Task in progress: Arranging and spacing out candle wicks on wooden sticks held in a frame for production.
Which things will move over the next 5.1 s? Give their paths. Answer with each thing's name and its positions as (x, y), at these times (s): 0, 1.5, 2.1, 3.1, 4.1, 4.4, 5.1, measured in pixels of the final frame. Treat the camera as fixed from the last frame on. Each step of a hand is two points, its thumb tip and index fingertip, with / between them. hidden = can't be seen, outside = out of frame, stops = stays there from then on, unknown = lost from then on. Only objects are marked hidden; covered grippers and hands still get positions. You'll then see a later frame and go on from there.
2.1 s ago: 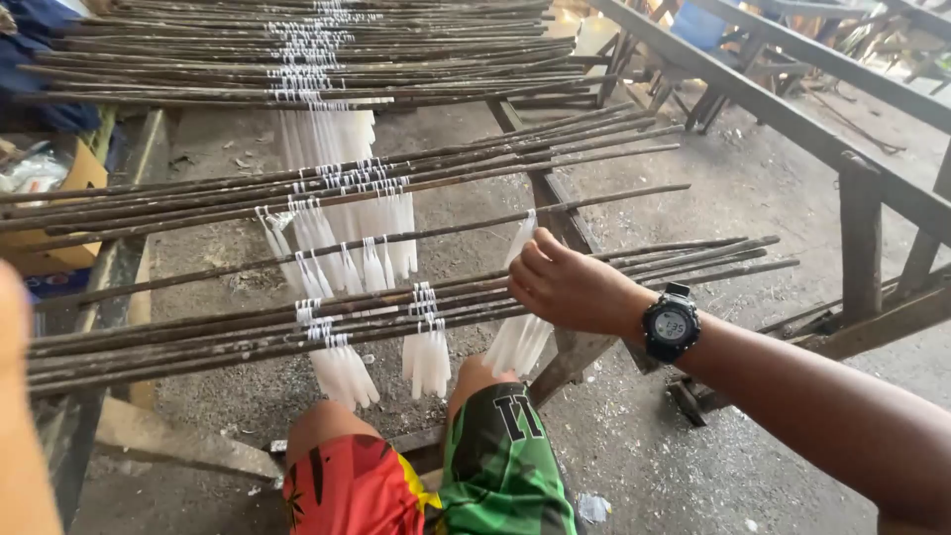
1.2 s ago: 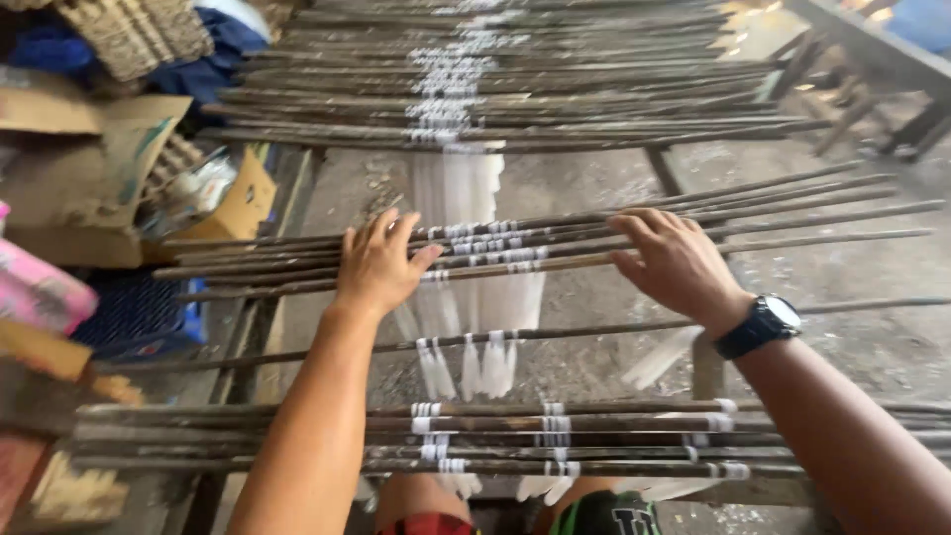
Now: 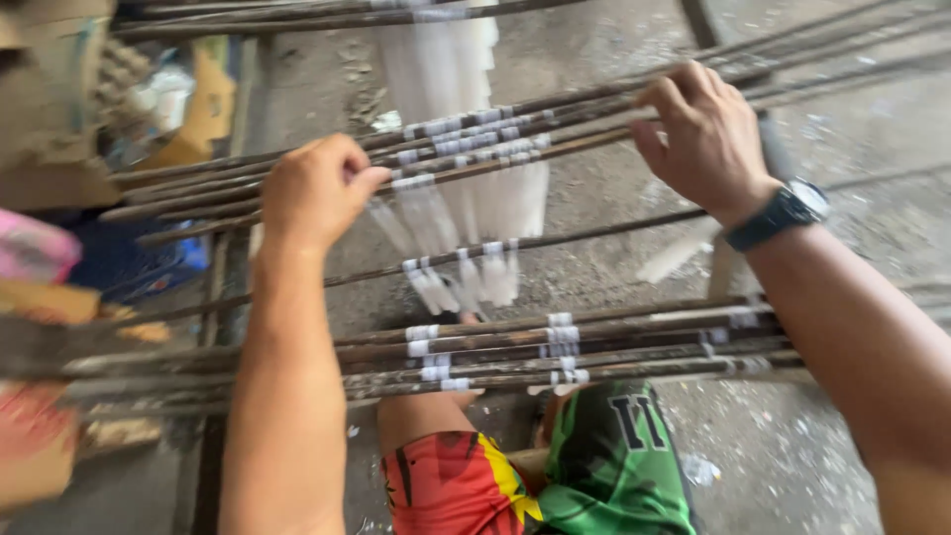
wooden stick with hanging white candles: (505, 245) (558, 263) (504, 264) (473, 267) (484, 267) (495, 264) (501, 264)
left hand: (383, 172)/(360, 173) (360, 288)/(356, 296) (379, 278)/(371, 285) stops
right hand: (635, 117)/(645, 103) (726, 247)/(716, 237) (709, 224)/(694, 202) (467, 282)/(476, 262) (471, 285)/(478, 274) (512, 277)/(517, 269) (521, 277)/(526, 269)

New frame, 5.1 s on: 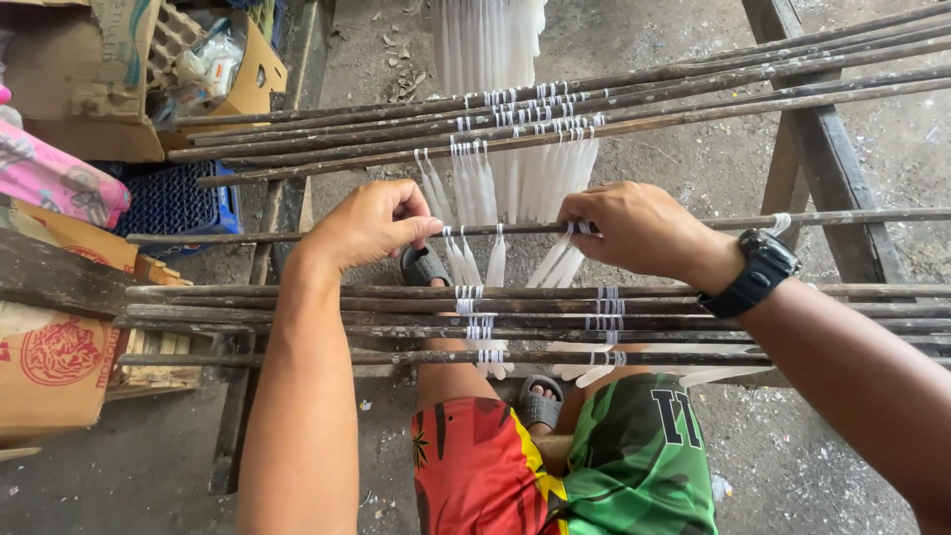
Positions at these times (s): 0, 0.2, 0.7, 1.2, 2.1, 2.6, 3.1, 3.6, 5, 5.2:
wooden stick with hanging white candles: (557, 227) (557, 228) (554, 225) (553, 227) (557, 226) (545, 230) (541, 226) (562, 225) (555, 283) (561, 279)
left hand: (433, 229)/(428, 230) (430, 228)/(427, 230) (430, 227)/(425, 228) (429, 226)/(424, 227) (433, 227)/(425, 231) (431, 227)/(426, 231) (455, 235)/(450, 231) (452, 219)/(432, 227) (467, 283)/(457, 279) (461, 213)/(452, 223)
right hand: (576, 242)/(580, 236) (580, 242)/(585, 234) (565, 233)/(563, 220) (577, 230)/(567, 205) (579, 228)/(573, 218) (505, 224)/(487, 220) (492, 225)/(484, 218) (611, 210)/(613, 207) (592, 291)/(606, 288) (608, 247)/(618, 241)

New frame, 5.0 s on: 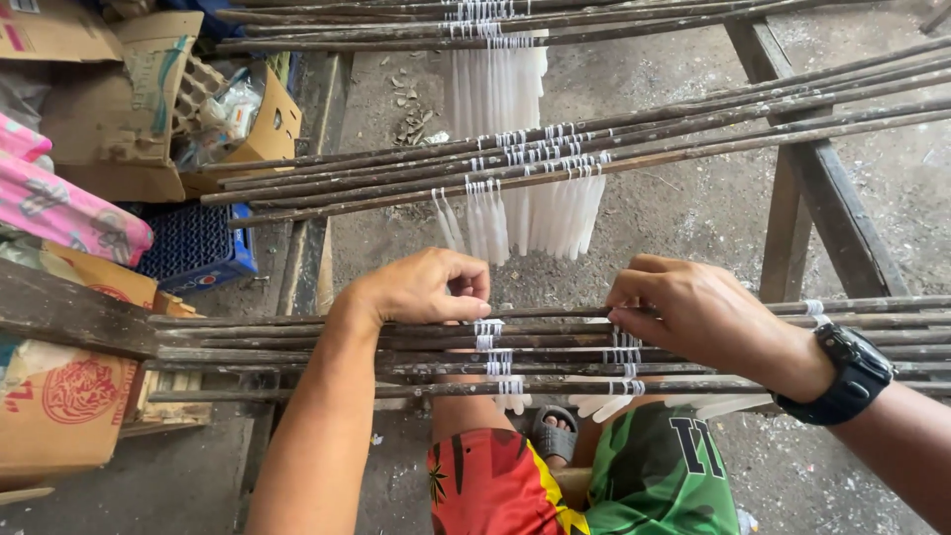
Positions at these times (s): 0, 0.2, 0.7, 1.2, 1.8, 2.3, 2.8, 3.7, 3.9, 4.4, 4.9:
wooden stick with hanging white candles: (580, 171) (580, 171) (605, 185) (610, 194) (589, 202) (620, 207) (627, 216) (606, 220) (602, 219) stops
left hand: (488, 314)/(478, 310) (480, 246)/(471, 256) (428, 220)/(416, 207) (440, 211)/(442, 208) (443, 213)/(435, 215) (442, 215)/(439, 219) (452, 222)/(444, 227) (446, 230)/(443, 228) stops
right hand: (611, 320)/(625, 317) (625, 276)/(634, 271) (695, 190)/(695, 177) (650, 202)/(648, 188) (598, 202)/(601, 201) (712, 207)/(709, 202) (758, 217)/(753, 216) (512, 225)/(516, 217) (497, 226)/(507, 222) (515, 230)/(525, 222) (496, 230)/(504, 224)

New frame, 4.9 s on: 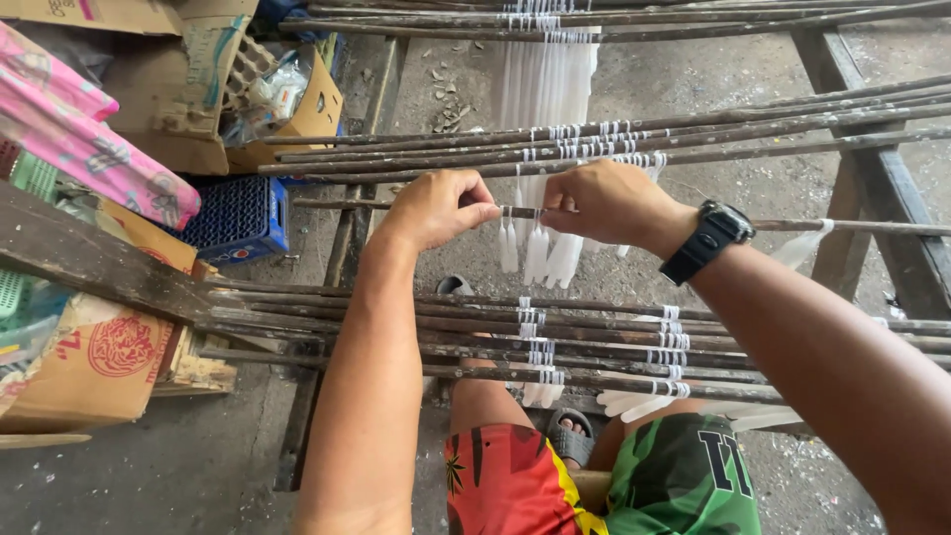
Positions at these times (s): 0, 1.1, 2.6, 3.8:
left hand: (494, 213)/(490, 213) (496, 214)/(486, 215) (498, 213)/(486, 213) (526, 211)/(515, 214)
right hand: (545, 217)/(551, 212) (568, 221)/(565, 215) (619, 227)/(621, 219) (613, 218)/(607, 217)

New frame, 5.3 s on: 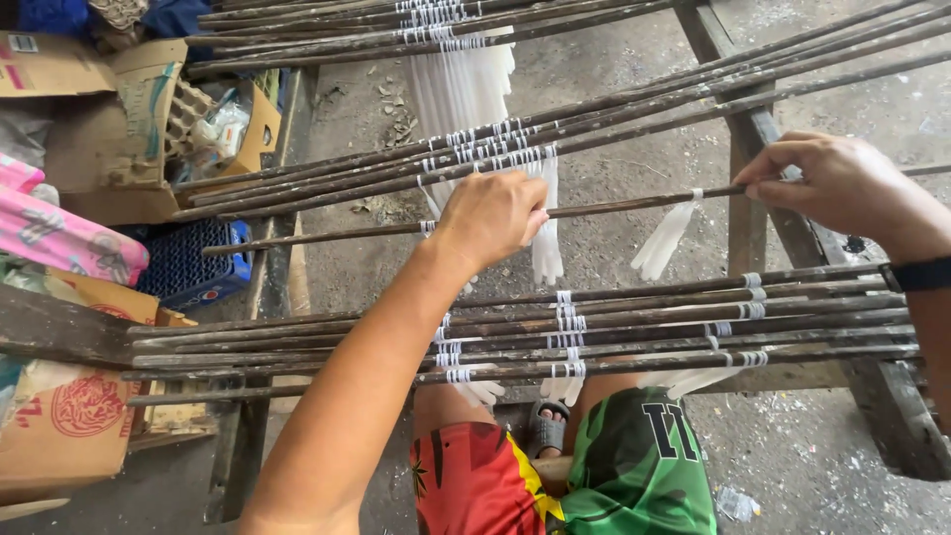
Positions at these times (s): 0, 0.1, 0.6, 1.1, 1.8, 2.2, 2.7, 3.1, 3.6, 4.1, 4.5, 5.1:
wooden stick with hanging white candles: (580, 210) (581, 210) (574, 218) (555, 286) stops
wooden stick with hanging white candles: (547, 152) (547, 152) (547, 152) (547, 152) (548, 148) (562, 157) (567, 176) (563, 178) (566, 176) (579, 179) (570, 181) (563, 185)
left hand: (546, 220)/(530, 214) (551, 218)/(534, 214) (398, 247)/(395, 241) (398, 304)/(395, 296) (411, 196)/(398, 194) (419, 198)/(399, 183) (410, 208)/(397, 199) stops
right hand: (748, 190)/(746, 192) (749, 188)/(746, 191) (748, 214)/(741, 182) (800, 257)/(786, 250) (794, 250)/(779, 253) (691, 212)/(684, 191) (557, 184)/(556, 163) (542, 190)/(548, 172) (562, 186)/(564, 174) (698, 166)/(701, 151) (699, 167)/(694, 148) (689, 183)/(690, 166)

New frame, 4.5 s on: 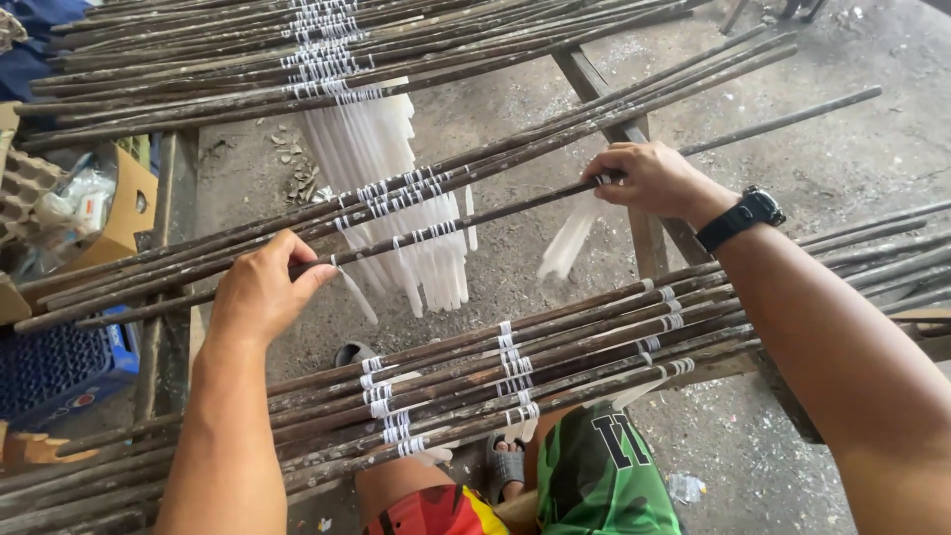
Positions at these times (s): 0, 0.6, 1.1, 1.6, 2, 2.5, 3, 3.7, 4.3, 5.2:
wooden stick with hanging white candles: (483, 217) (473, 222) (474, 222) (481, 217) (490, 223) (464, 228) (457, 231) (457, 229) (463, 227) (471, 226)
right hand: (598, 196)/(590, 179) (592, 210)/(589, 194) (578, 201)/(577, 198) (591, 179)/(588, 176) (608, 193)/(598, 188) (447, 231)/(441, 226) (409, 244)/(408, 238) (411, 247)/(418, 238) (428, 227)/(428, 227) (472, 232)/(472, 224)

